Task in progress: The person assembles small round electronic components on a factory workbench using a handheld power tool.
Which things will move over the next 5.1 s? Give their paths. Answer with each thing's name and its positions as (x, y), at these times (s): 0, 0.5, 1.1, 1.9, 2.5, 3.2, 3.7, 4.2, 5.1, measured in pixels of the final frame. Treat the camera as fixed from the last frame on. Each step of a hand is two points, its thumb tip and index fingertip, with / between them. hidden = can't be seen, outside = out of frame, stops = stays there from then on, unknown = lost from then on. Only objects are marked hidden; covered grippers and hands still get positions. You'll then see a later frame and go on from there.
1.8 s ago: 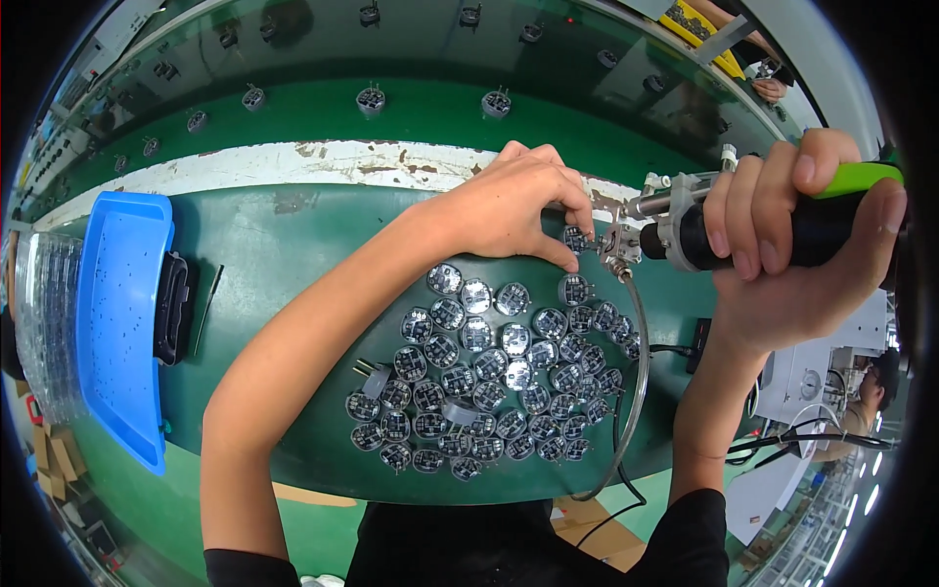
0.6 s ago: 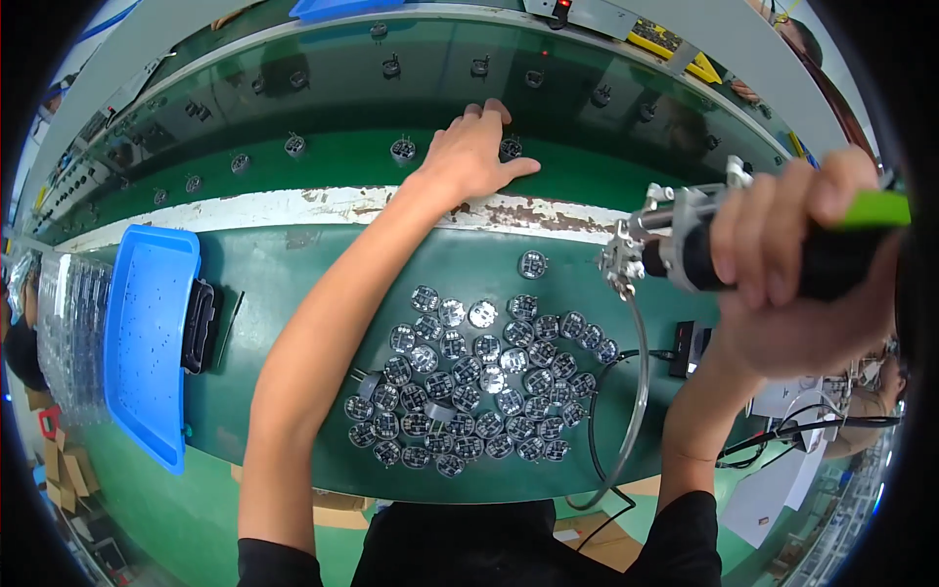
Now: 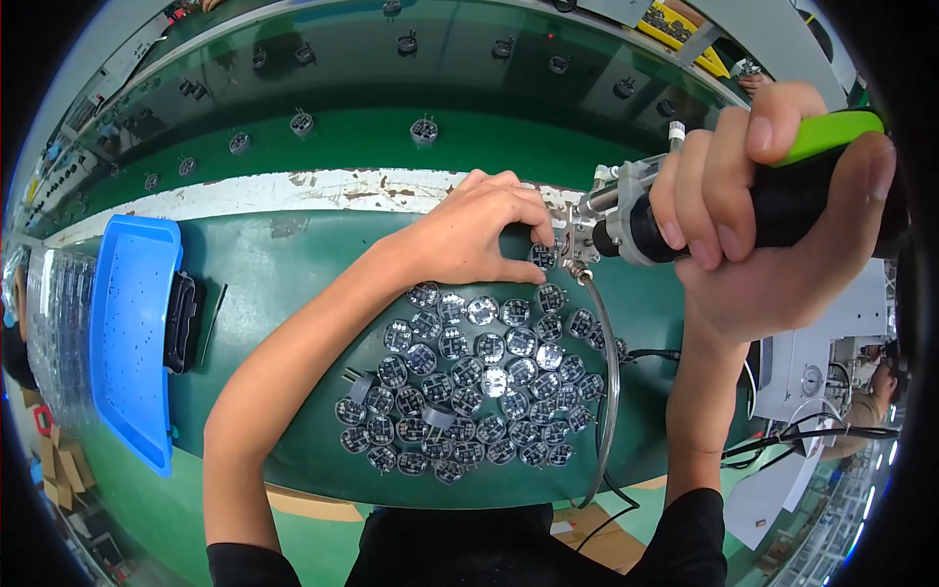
black and green power screwdriver: (734, 205) (681, 194) (667, 186) (694, 212) (754, 225) (778, 207) (749, 228) (660, 227) (692, 250)
round grey plug component: (424, 131) (424, 131) (424, 131) (424, 131) (424, 131) (520, 165) (506, 245) (498, 262) (493, 258)
left hand: (533, 280)/(535, 245) (530, 282)/(545, 244) (536, 283)/(529, 245) (534, 280)/(527, 243) (527, 273)/(538, 239) (541, 180)/(523, 155) (520, 266)/(521, 236) (516, 297)/(511, 249) (516, 292)/(505, 239)

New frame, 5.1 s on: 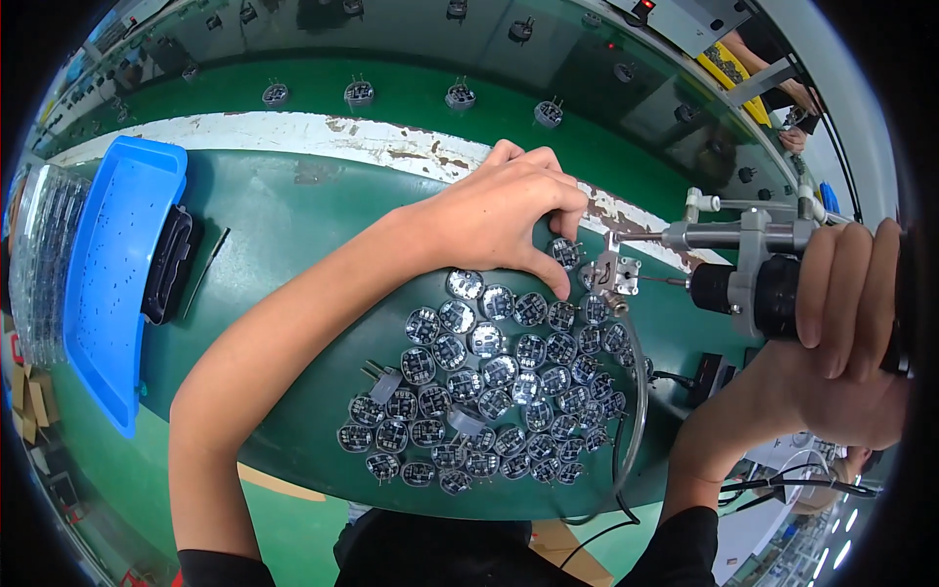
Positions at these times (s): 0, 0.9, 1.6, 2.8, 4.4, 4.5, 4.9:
black and green power screwdriver: (778, 291) (754, 249) (755, 231) (800, 277) (796, 270) (799, 277) (793, 268)
round grey plug component: (565, 254) (563, 253) (572, 254) (572, 311) stops
round grey plug component: (461, 97) (461, 97) (461, 97) (554, 206) (565, 285) (566, 282) (572, 268)
left hand: (554, 295)/(554, 237) (555, 296)/(551, 238) (554, 294)/(549, 237) (561, 225)/(569, 211) (579, 261)/(571, 246) (574, 285)/(569, 267) (556, 290)/(567, 253)

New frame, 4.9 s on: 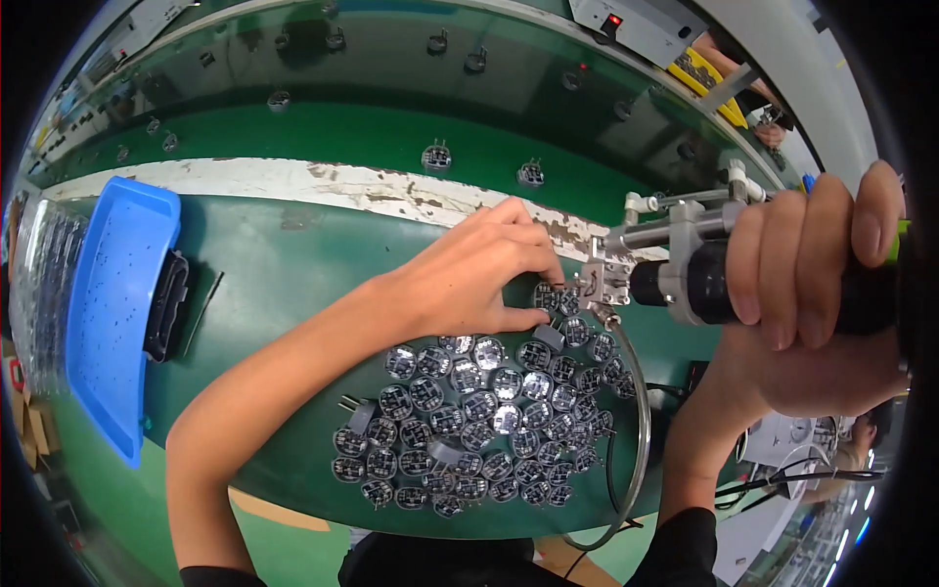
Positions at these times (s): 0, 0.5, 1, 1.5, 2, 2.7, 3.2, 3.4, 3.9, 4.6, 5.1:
black and green power screwdriver: (756, 279) (716, 266) (696, 246) (735, 282) (712, 272) (704, 259) (784, 261) (760, 236) (740, 250) (763, 291) (751, 248)
round grey plug component: (549, 296) (551, 298) (547, 296) (526, 291) (527, 292) (523, 292) (517, 330) stops
round grey plug component: (436, 157) (436, 157) (436, 157) (436, 157) (436, 157) (436, 157) (469, 145) (483, 140) (518, 129) (556, 296) (552, 293)
left hand: (537, 317)/(545, 281) (536, 319)/(535, 287) (538, 316)/(535, 285) (538, 314)/(523, 277) (540, 316)/(526, 276) (533, 316)/(519, 278) (577, 206)/(539, 173) (589, 200)/(572, 173) (529, 155)/(514, 141) (540, 324)/(560, 286) (536, 323)/(529, 283)

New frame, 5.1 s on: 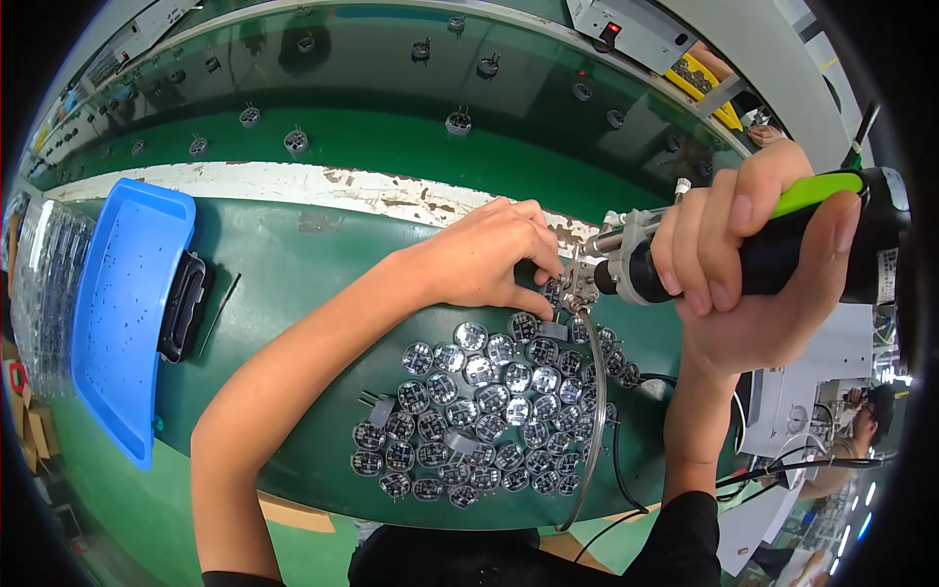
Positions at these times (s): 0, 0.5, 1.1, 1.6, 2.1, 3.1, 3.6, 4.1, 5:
black and green power screwdriver: (734, 247) (747, 235) (746, 262) (750, 243) (821, 331) (720, 250) (701, 250) (703, 230) (719, 251)
round grey plug component: (555, 292) (551, 293) (546, 286) (548, 285) (552, 326) stops
round grey plug component: (296, 141) (296, 141) (296, 141) (296, 141) (400, 190) (563, 284) (558, 282) stops
left hand: (540, 321)/(532, 283) (535, 318)/(521, 278) (537, 319)/(536, 274) (539, 315)/(537, 272) (425, 176)/(444, 142) (547, 304)/(553, 272) stops
right hand: (860, 206)/(754, 210) (796, 147)/(707, 190) (858, 212)/(769, 230) (806, 164)/(731, 215) unknown

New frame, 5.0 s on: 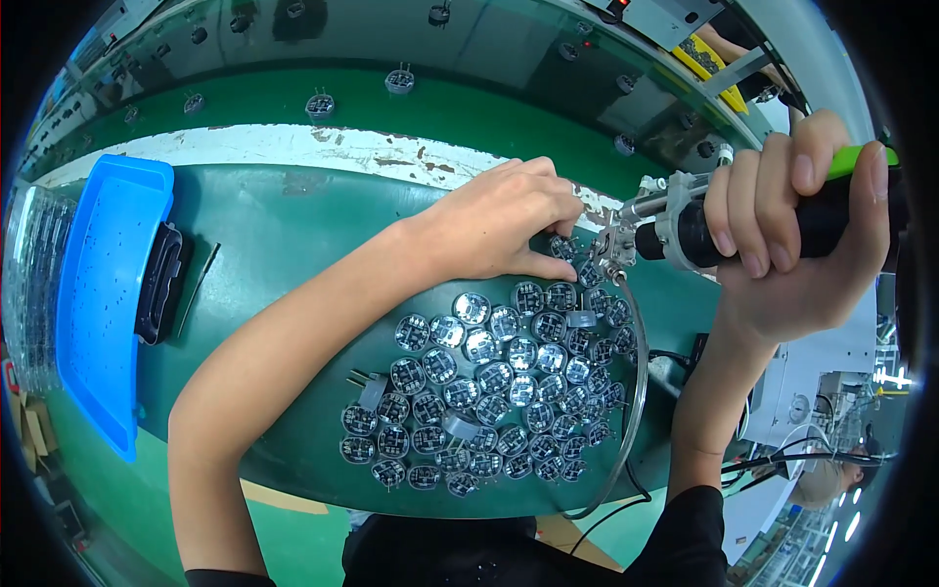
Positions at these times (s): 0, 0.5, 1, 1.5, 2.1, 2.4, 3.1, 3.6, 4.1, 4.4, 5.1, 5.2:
black and green power screwdriver: (756, 223) (756, 217) (815, 284) (838, 253) (769, 214) (762, 207) (807, 272) (805, 233) (783, 219) (773, 215) (838, 270) (838, 251)
round grey plug component: (568, 249) (567, 247) (537, 283) stops
round grey plug component: (320, 106) (320, 106) (320, 106) (501, 117) (592, 248) (587, 246) (578, 243) (574, 240) (568, 239) (565, 239) (507, 248) (507, 248)
right hand: (879, 171)/(813, 185) (869, 154)/(804, 181) unknown

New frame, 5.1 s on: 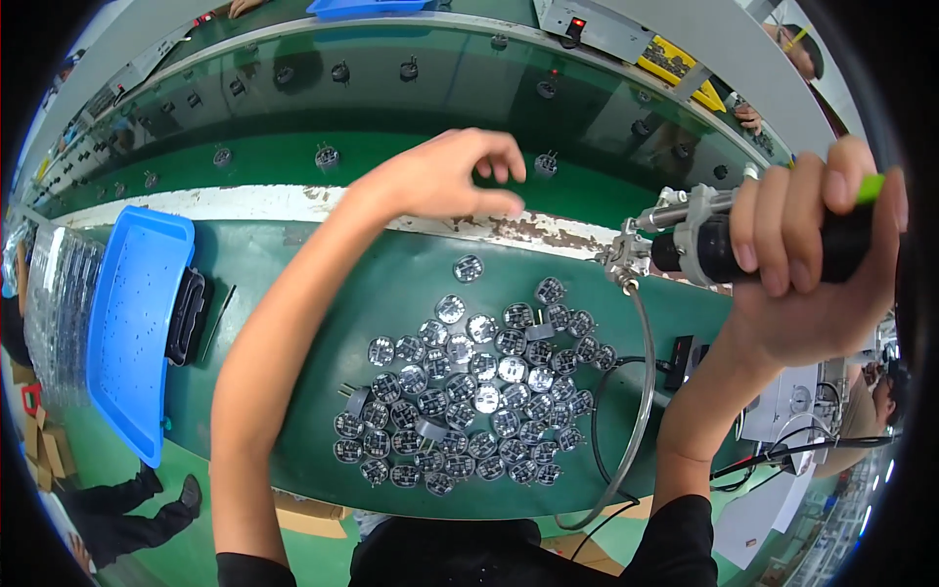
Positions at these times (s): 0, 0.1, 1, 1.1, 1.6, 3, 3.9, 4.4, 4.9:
black and green power screwdriver: (763, 244) (759, 224) (655, 210) (646, 214) (635, 196) (760, 288) (689, 227) (654, 208) (640, 206)
round grey plug component: (546, 164) (546, 164) (534, 276) (534, 276) (534, 275) (513, 310) stops
round grey plug component: (327, 157) (327, 157) (327, 157) (327, 157) (327, 157) (327, 157) (526, 273) (512, 272) (509, 275)
left hand: (518, 219)/(519, 176) (551, 188)/(534, 151) (521, 297)/(518, 265) (523, 297)/(519, 266) (520, 297)/(527, 264) (492, 252)/(503, 205) (517, 296)/(522, 268) (517, 296)/(508, 266) (511, 292)/(513, 266)
right hand: (886, 187)/(834, 190) (878, 165)/(824, 176) (777, 115)/(692, 165) (771, 114)/(688, 163) (736, 90)/(662, 150) unknown

